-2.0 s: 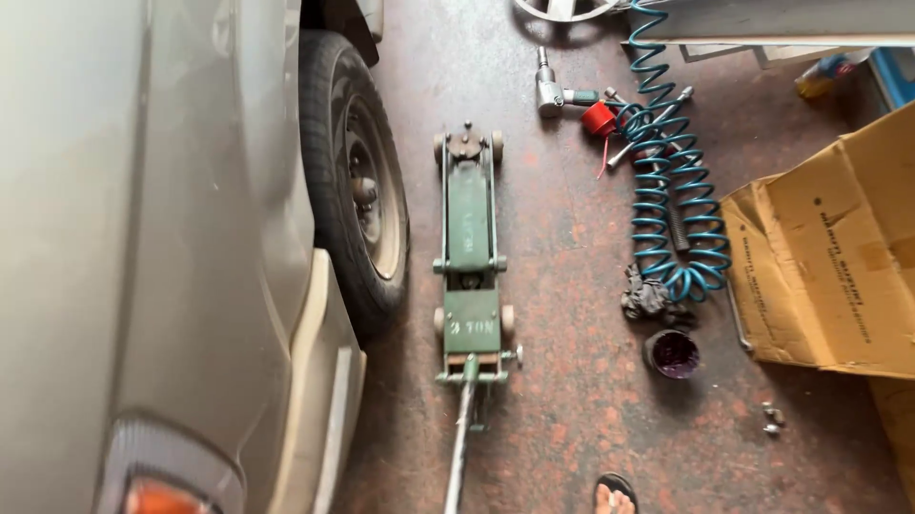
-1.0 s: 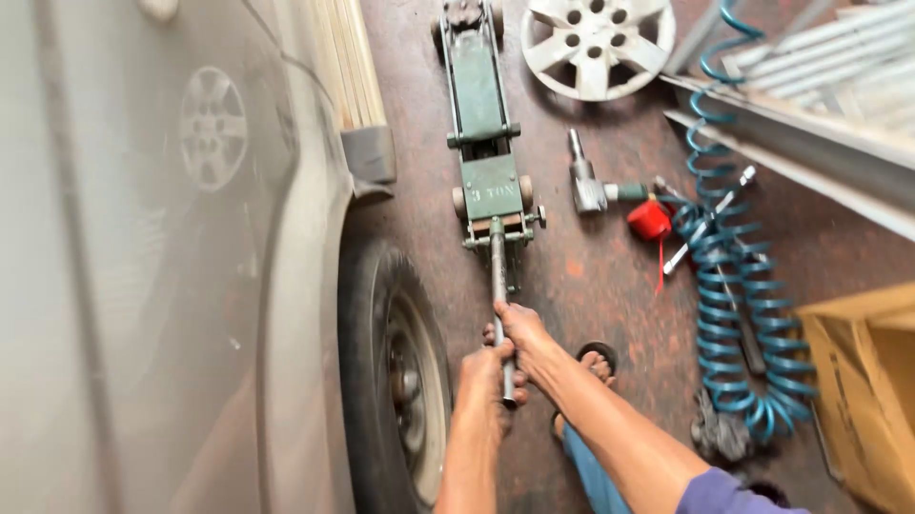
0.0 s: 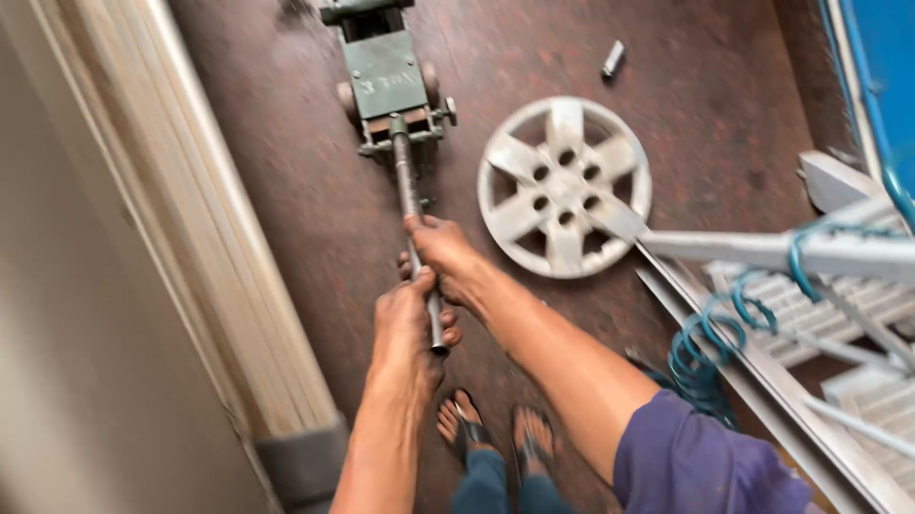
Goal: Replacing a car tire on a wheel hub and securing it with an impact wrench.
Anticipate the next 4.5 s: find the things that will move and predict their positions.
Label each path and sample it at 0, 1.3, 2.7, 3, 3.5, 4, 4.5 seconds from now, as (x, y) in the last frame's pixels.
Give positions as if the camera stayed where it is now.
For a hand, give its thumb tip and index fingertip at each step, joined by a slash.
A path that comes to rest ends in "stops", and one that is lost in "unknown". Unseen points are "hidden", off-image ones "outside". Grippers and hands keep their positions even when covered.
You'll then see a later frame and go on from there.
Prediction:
green floor jack: (376, 31) outside outside outside outside outside outside
tire on steel rim: hidden (180, 113) (180, 113) (180, 113) (214, 171) (308, 144) (357, 156)
left hand: (425, 270)/(431, 281) outside (462, 121)/(449, 130) (422, 50)/(427, 74) outside (204, 166)/(182, 218) (224, 148)/(272, 180)
right hand: (403, 213)/(402, 224) outside (415, 85)/(421, 97) (383, 7)/(394, 21) (359, 16)/outside (390, 155)/(393, 173) (382, 177)/(385, 197)

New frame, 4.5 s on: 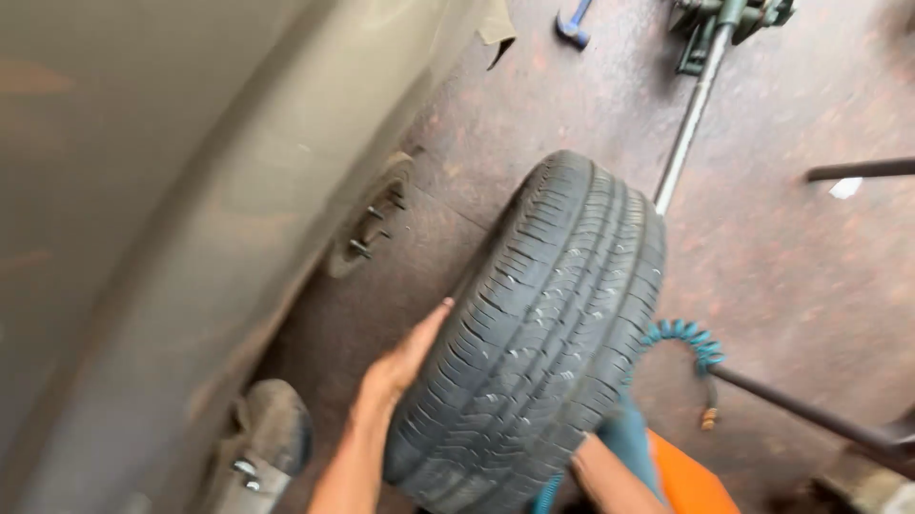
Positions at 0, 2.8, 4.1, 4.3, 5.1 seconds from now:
tire on steel rim: (532, 331) (396, 346) (367, 237) (331, 216) (365, 205)
left hand: (447, 315)/(458, 324) outside/(218, 487) (309, 449)/(311, 414) (305, 453)/(303, 411) (326, 426)/(312, 387)
right hand: (535, 332)/(524, 335) (789, 10)/(779, 23) (569, 44)/(527, 74) (567, 40)/(539, 44) outside

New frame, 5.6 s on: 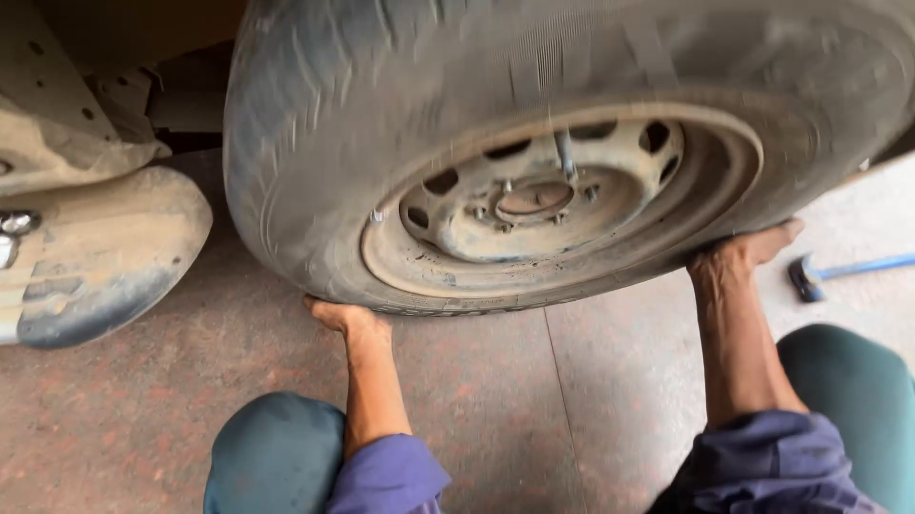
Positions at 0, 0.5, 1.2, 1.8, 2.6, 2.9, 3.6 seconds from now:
tire on steel rim: (536, 157) (512, 155) (508, 146) (513, 152) (491, 134) (488, 125) (455, 126)
left hand: (303, 296)/(326, 272) (319, 300)/(343, 280) (331, 290)/(370, 268) (309, 296)/(341, 269) (335, 282)/(367, 274) (363, 265)/(367, 276) (367, 274)/(395, 267)
right hand: (791, 194)/(751, 156) (785, 198)/(749, 158) (818, 177)/(777, 132) (857, 166)/(806, 135) (811, 147)/(820, 134) (732, 104)/(903, 48) unknown

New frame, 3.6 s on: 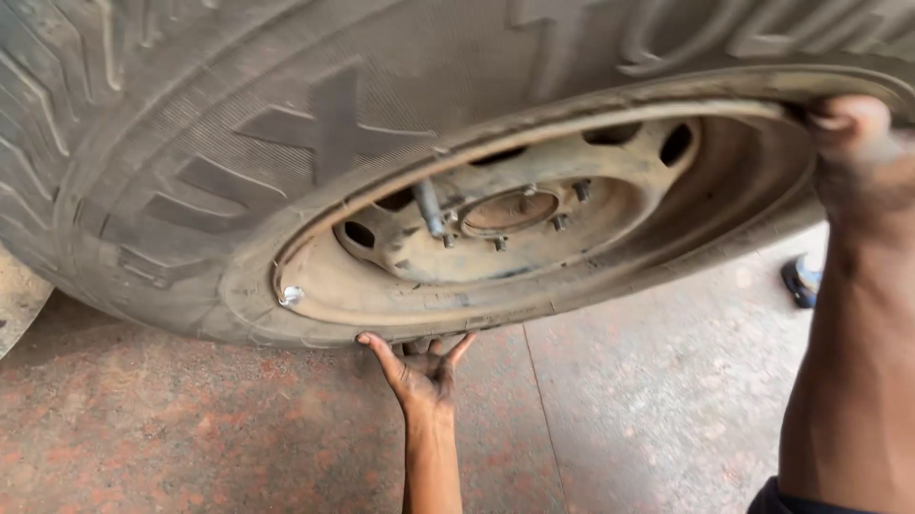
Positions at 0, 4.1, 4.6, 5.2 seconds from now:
tire on steel rim: (465, 171) (353, 95) stops
chipped six-spoke hubcap: hidden (812, 505) outside outside

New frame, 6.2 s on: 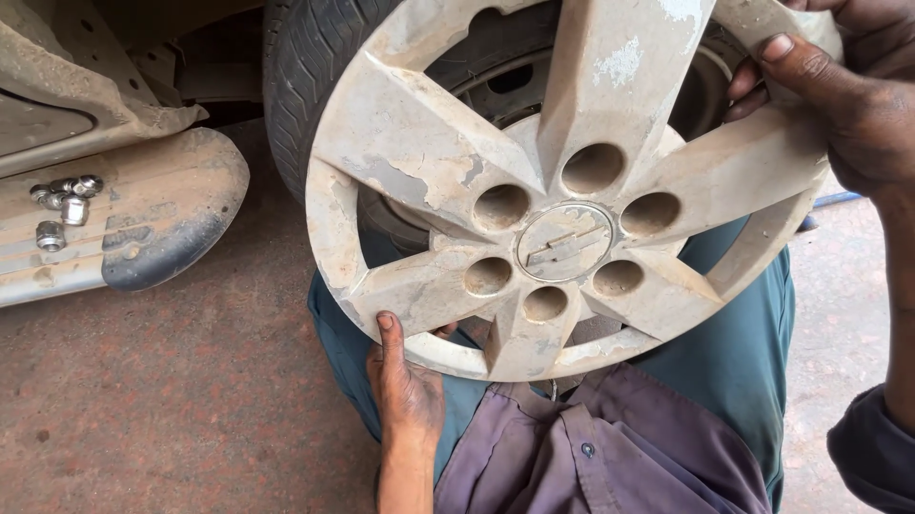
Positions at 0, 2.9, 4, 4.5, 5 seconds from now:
chipped six-spoke hubcap: (566, 214) hidden outside stops
handful of chrome lug nuts: (61, 223) (61, 223) hidden (574, 216) (545, 238)
chrome lug nut: hidden hidden hidden (574, 230) (606, 180)
left hand: (381, 320)/(407, 295) (208, 231)/(215, 235) unknown

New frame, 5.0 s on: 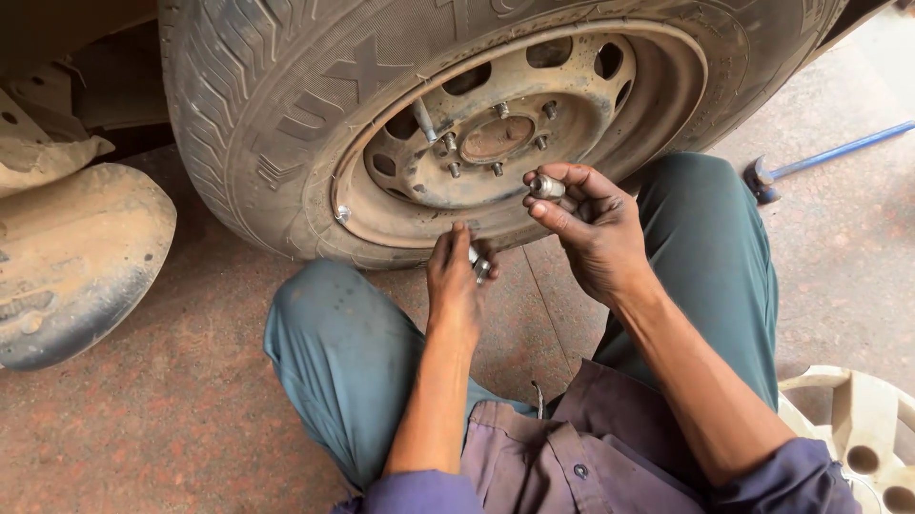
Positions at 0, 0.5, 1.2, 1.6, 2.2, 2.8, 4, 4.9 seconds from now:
handful of chrome lug nuts: (478, 263) (489, 272) (498, 275) (462, 314) (43, 425) outside (500, 301) hidden
chrome lug nut: (548, 187) (556, 199) (583, 196) (553, 233) (103, 354) outside hidden hidden
left hand: (463, 220)/(478, 229) (481, 232)/(487, 242) (499, 239)/(507, 250) (518, 289)/(492, 236) (130, 352)/(88, 363) outside (489, 253)/(506, 263) (499, 259)/(507, 267)
right hand: (538, 207)/(544, 177) (569, 214)/(550, 183) (605, 199)/(565, 196) (580, 217)/(543, 251) (418, 264)/(411, 318) (476, 268)/(474, 303) (530, 166)/(552, 155) (531, 164)/(547, 149)

